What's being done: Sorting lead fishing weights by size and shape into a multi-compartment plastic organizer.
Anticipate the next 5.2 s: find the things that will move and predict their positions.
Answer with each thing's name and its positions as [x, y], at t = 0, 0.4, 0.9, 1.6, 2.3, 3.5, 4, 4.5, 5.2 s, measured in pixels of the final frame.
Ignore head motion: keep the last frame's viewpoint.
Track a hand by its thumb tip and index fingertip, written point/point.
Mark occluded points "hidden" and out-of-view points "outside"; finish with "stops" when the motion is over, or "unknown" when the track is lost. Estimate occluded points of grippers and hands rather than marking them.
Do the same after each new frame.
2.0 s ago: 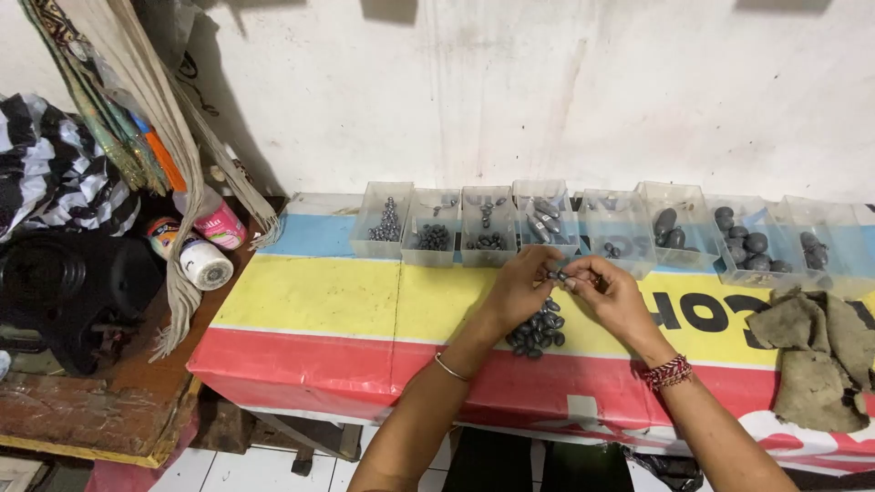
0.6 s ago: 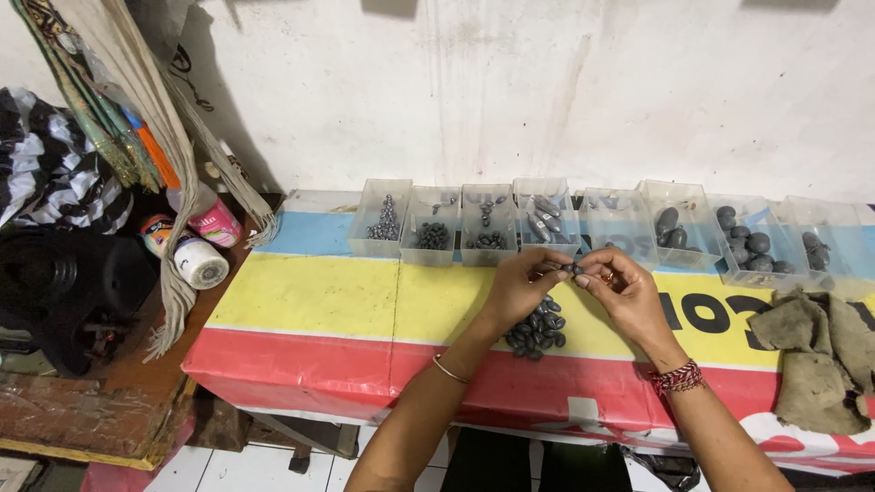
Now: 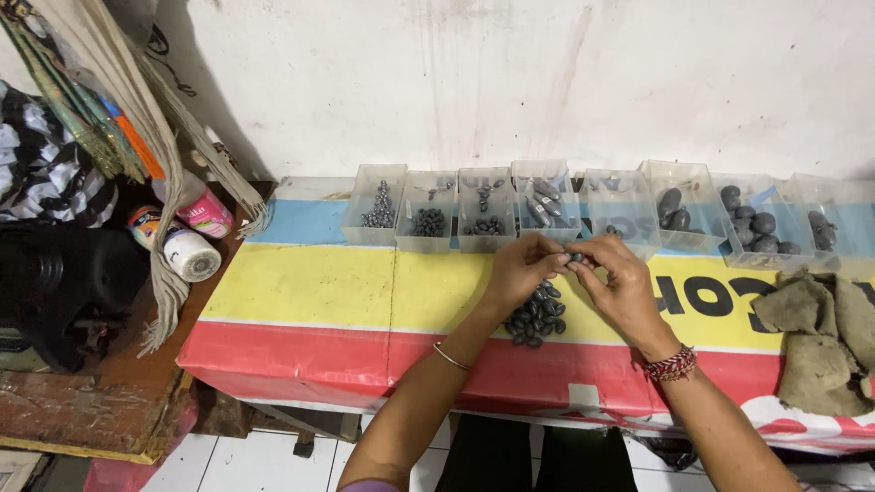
small oval lead weight: [576, 257] [614, 232] hidden hidden hidden hidden hidden hidden hidden
small oval lead weight: [585, 261] [626, 236] hidden hidden hidden hidden hidden hidden hidden
small oval lead weight: hidden hidden hidden [540, 277] [564, 255] [564, 256] [570, 260] [641, 224] hidden
small oval lead weight: hidden hidden hidden [553, 280] [575, 257] [573, 257] [584, 263] [651, 228] hidden
left hand: [567, 257]/[560, 250] [550, 251]/[552, 236] [533, 280]/[531, 269] [540, 281]/[539, 268] [562, 262]/[561, 246] [561, 258]/[566, 242] [558, 259]/[560, 228] [540, 278]/[545, 271] [538, 278]/[538, 276]
right hand: [571, 262]/[568, 240] [616, 238]/[614, 227] [613, 247]/[608, 239] [554, 283]/[551, 271] [579, 262]/[576, 244] [576, 265]/[574, 252] [572, 266]/[566, 245] [645, 228]/[645, 216] [557, 290]/[548, 280]

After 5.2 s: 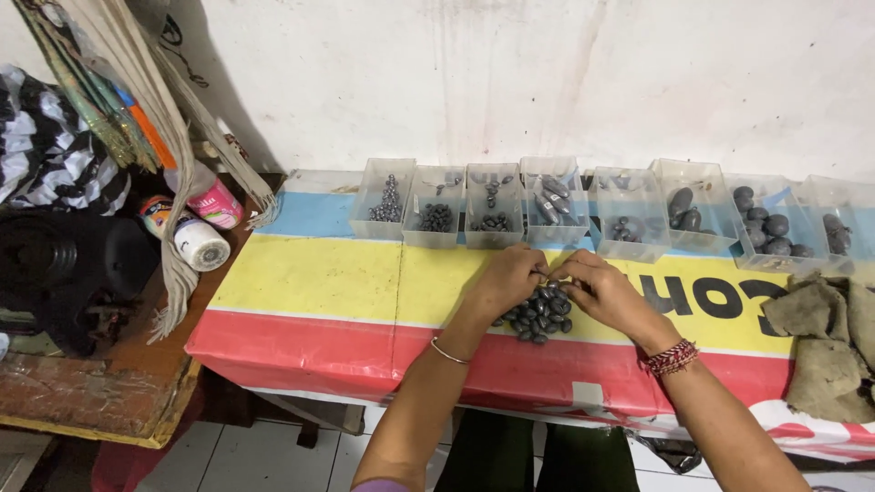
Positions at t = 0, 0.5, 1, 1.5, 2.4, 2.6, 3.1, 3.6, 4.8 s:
small oval lead weight: [541, 280] [565, 255] [568, 259] [571, 261] [595, 251] [650, 230] hidden hidden hidden
small oval lead weight: [554, 284] [574, 261] [577, 260] [581, 263] [604, 254] hidden hidden hidden hidden
small oval lead weight: hidden hidden hidden hidden hidden hidden [549, 295] [554, 259] [568, 259]
left hand: [542, 275]/[542, 273] [560, 255]/[564, 243] [569, 260]/[570, 247] [572, 266]/[573, 251] [569, 256]/[576, 224] [554, 265]/[553, 248] [548, 299]/[550, 288] [557, 269]/[561, 244] [565, 260]/[573, 243]
right hand: [561, 287]/[551, 278] [574, 269]/[571, 249] [581, 270]/[581, 249] [583, 271]/[587, 254] [585, 254]/[586, 244] [642, 230]/[644, 221] [582, 262]/[582, 259] [576, 273]/[571, 254] [578, 272]/[584, 254]

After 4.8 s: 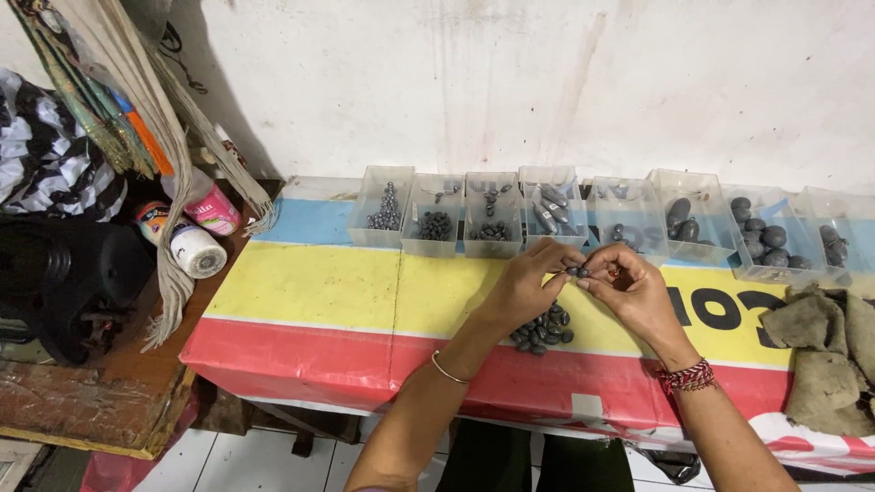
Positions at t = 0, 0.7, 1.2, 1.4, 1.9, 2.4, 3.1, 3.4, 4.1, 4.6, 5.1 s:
small oval lead weight: [582, 272] [589, 274] [664, 240] hidden hidden hidden hidden hidden hidden hidden hidden
small oval lead weight: [573, 271] [577, 271] [658, 236] hidden hidden hidden hidden hidden hidden hidden hidden
small oval lead weight: hidden hidden hidden hidden [554, 300] [561, 274] [569, 274] [572, 273] [576, 273] [577, 274] [641, 244]
small oval lead weight: hidden hidden hidden hidden hidden [564, 304] [578, 278] [583, 274] [586, 273] [588, 276] [647, 247]
left hand: [569, 272]/[579, 255] [565, 265]/[571, 235] [530, 292]/[531, 286] [541, 296]/[541, 292] [553, 293]/[549, 292] [556, 273]/[561, 259] [563, 270]/[572, 255] [563, 273]/[572, 256] [567, 271]/[573, 259] [564, 269]/[572, 257] [574, 293]/[573, 273]
right hand: [583, 284]/[589, 266] [576, 277]/[573, 261] [659, 241]/[662, 225] [610, 264]/[609, 255] [565, 311]/[564, 298] [563, 314]/[561, 304] [572, 289]/[573, 269] [576, 285]/[580, 267] [580, 279]/[587, 266] [575, 282]/[582, 268] [631, 248]/[635, 236]

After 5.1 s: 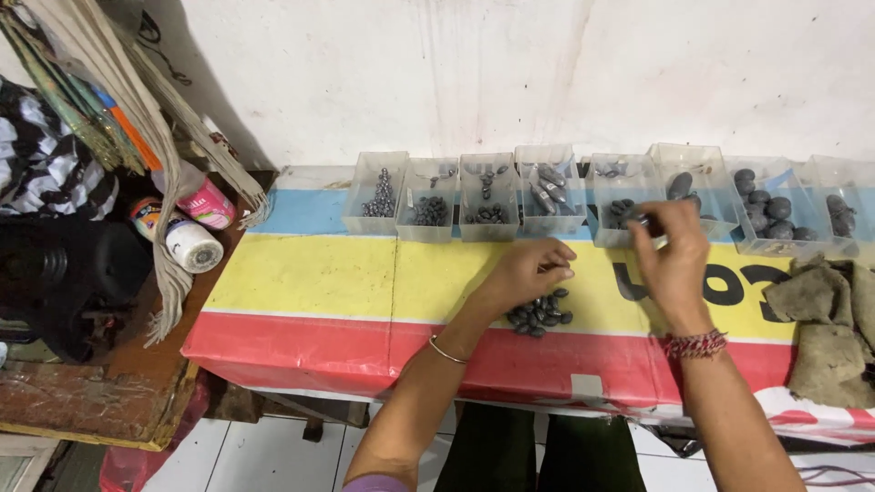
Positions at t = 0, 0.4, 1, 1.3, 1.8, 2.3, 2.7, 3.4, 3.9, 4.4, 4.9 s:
small oval lead weight: hidden hidden [572, 275] [556, 285] [550, 281] [571, 254] [576, 252] [646, 208] hidden hidden hidden
left hand: [571, 271]/[571, 251] [566, 291]/[563, 284] [567, 258]/[567, 247] [558, 255]/[557, 247] [549, 251]/[552, 246] [557, 247]/[562, 241] [563, 249]/[565, 236] [541, 234]/[545, 226] [540, 253]/[536, 245] [548, 260]/[535, 237] [537, 241]/[543, 236]
right hand: [629, 224]/[633, 211] [641, 224]/[639, 217] [578, 281]/[572, 269] [574, 300]/[565, 279] [555, 299]/[549, 283] [577, 262]/[573, 243] [578, 260]/[577, 240] [638, 207]/[641, 195] [551, 286]/[539, 277] [536, 289]/[523, 284] [544, 292]/[542, 282]

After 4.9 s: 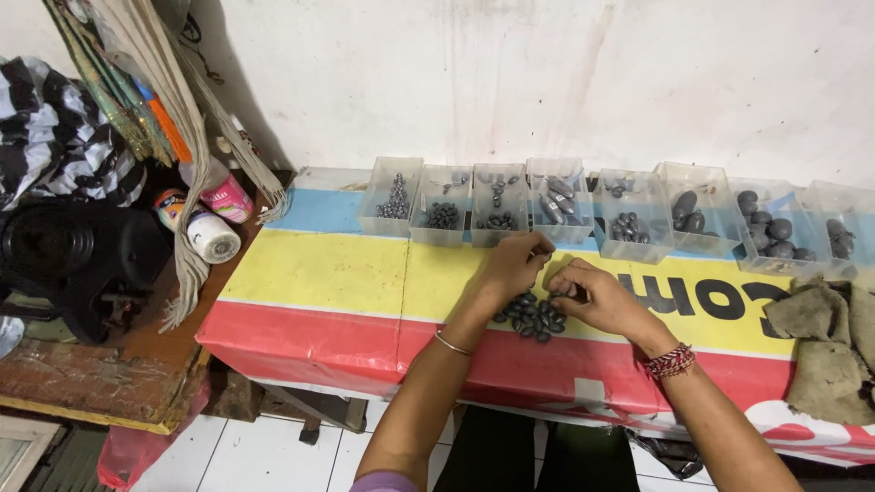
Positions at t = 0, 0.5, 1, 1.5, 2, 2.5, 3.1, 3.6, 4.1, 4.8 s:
small oval lead weight: [561, 291] [582, 262] [582, 261] [599, 253] hidden hidden hidden hidden hidden hidden
small oval lead weight: hidden [566, 259] [573, 260] [591, 252] hidden hidden hidden hidden hidden hidden
left hand: [546, 252]/[552, 248] [561, 261]/[568, 250] [574, 262]/[573, 249] [570, 251]/[575, 224] [546, 256]/[549, 248] [541, 284]/[542, 275] [548, 246]/[552, 231] [553, 240]/[560, 223] stops
right hand: [553, 301]/[550, 292] [581, 270]/[581, 248] [580, 274]/[581, 249] [589, 260]/[589, 245] [627, 237]/[624, 229] [556, 255]/[551, 255] [561, 248]/[555, 243] [568, 250]/[570, 229] [569, 247]/[573, 228] [565, 248]/[565, 233]

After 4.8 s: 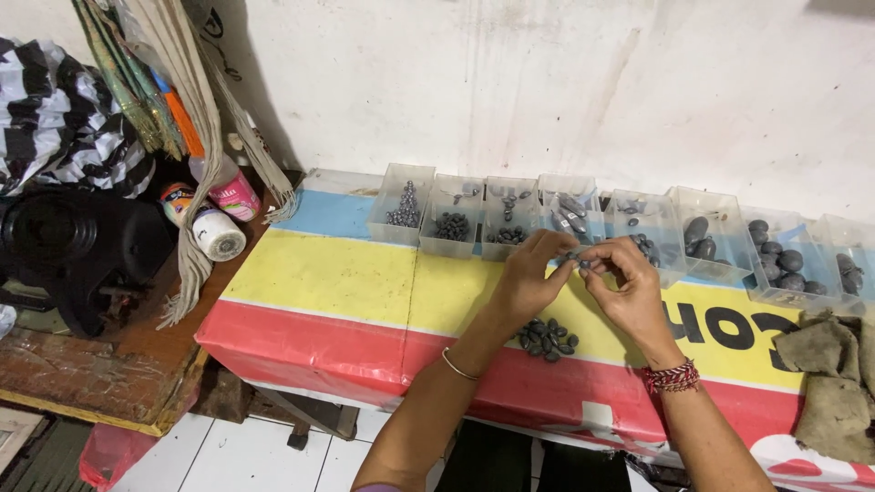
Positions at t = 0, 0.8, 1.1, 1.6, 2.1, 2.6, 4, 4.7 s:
small oval lead weight: [584, 264] [584, 263] [597, 270] [660, 253] hidden hidden hidden hidden
small oval lead weight: [569, 257] [574, 259] [588, 267] [654, 250] hidden hidden hidden hidden
small oval lead weight: hidden hidden hidden hidden [540, 304] [564, 285] [587, 260] [595, 260]
small oval lead weight: hidden hidden hidden hidden hidden [538, 296] [576, 260] [581, 263]
left hand: [574, 260]/[575, 242] [568, 258]/[565, 231] [570, 260]/[572, 239] [532, 302]/[526, 291] [528, 294]/[527, 284] [538, 273]/[544, 270] [570, 260]/[570, 251] [574, 262]/[578, 250]
right hand: [581, 269]/[582, 254] [577, 270]/[577, 247] [586, 269]/[583, 259] [658, 252]/[654, 244] [545, 313]/[539, 304] [566, 285]/[558, 272] [591, 269]/[593, 245] [608, 264]/[600, 255]

